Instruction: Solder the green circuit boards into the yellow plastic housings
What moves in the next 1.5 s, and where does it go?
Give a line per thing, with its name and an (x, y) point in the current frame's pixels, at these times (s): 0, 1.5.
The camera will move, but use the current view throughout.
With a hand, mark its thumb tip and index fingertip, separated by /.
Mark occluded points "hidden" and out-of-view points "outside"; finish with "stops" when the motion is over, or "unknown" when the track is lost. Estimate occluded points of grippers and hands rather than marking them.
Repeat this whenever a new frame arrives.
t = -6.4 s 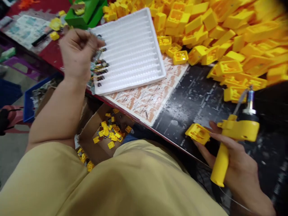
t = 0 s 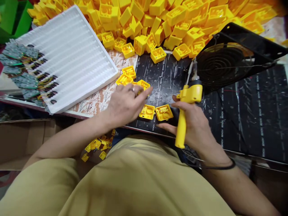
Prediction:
yellow plastic housing: (143, 86) (139, 115)
left hand: (147, 104)/(151, 89) (55, 87)/(61, 86)

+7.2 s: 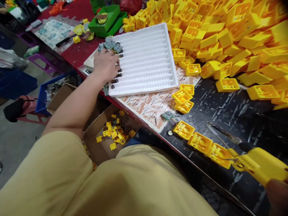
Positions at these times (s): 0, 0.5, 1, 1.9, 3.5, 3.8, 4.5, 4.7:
yellow soldering gun: hidden hidden (248, 149) (239, 146) hidden hidden (246, 180) (262, 186)
yellow plastic housing: (220, 155) (220, 155) (215, 153) (214, 153) (224, 155) stops
green circuit board with wires: hidden (123, 50) (164, 96) stops
left hand: (126, 71)/(122, 71) (126, 44)/(124, 44) (171, 62)/(168, 64) (174, 127)/(187, 112) (200, 130)/(191, 131) (198, 129)/(191, 130) stops

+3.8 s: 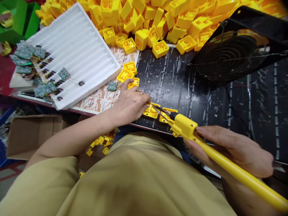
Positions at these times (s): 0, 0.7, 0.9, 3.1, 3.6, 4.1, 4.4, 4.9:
yellow soldering gun: hidden (180, 127) (189, 126) hidden (181, 128) (184, 113) (186, 106) (167, 87)
yellow plastic housing: (152, 110) (152, 110) (152, 110) (152, 110) (152, 110) (152, 110) (153, 112) (149, 119)
yellow plastic housing: (167, 115) (167, 115) (167, 115) (167, 115) (167, 115) (167, 115) (167, 117) (152, 100)
left hand: (147, 103)/(145, 106) (147, 103)/(144, 107) (147, 103)/(144, 107) (143, 110)/(140, 112) (144, 110)/(140, 113) (144, 110)/(141, 110) (148, 120)/(153, 108) (132, 77)/(128, 70)

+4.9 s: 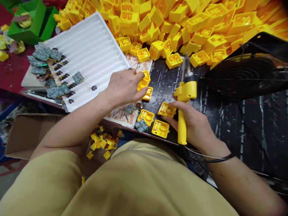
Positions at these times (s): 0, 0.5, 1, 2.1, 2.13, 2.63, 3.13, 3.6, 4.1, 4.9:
yellow soldering gun: (184, 99) (202, 101) (202, 100) (167, 88) (168, 88) (205, 107) (212, 125) (183, 121) (191, 119) (195, 118)
yellow plastic housing: (167, 110) (179, 110) (180, 111) hidden hidden (186, 113) stops
yellow plastic housing: (143, 82) (144, 87) (146, 92) (154, 103) stops
left hand: (148, 86)/(143, 77) (164, 96)/(158, 93) (147, 91)/(152, 86) (131, 92)/(131, 95) (130, 93)/(131, 95) (140, 101)/(142, 101) (144, 104)/(144, 104) stops
right hand: (166, 116)/(168, 104) (176, 118)/(184, 105) (173, 120)/(181, 104) (154, 110)/(154, 96) (155, 110)/(155, 96) (180, 120)/(185, 113) (212, 132)/(221, 116) (184, 132)/(192, 132) (199, 132)/(198, 130) (199, 129)/(204, 129)

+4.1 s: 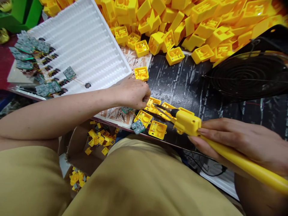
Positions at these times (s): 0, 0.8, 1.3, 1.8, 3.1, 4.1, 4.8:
yellow soldering gun: (189, 123) (193, 122) (193, 121) (193, 120) (234, 119) (186, 107) (195, 108)
yellow plastic housing: (186, 113) (186, 113) (186, 113) (186, 113) (186, 113) (177, 120) (181, 119)
yellow plastic housing: (141, 74) (141, 74) (141, 74) (141, 74) (141, 74) (141, 74) (146, 105)
left hand: (143, 103)/(141, 104) (143, 103)/(142, 103) (140, 104)/(142, 102) (146, 97)/(145, 98) (146, 97)/(145, 98) unknown
right hand: (197, 138)/(196, 135) (197, 135)/(202, 133) unknown

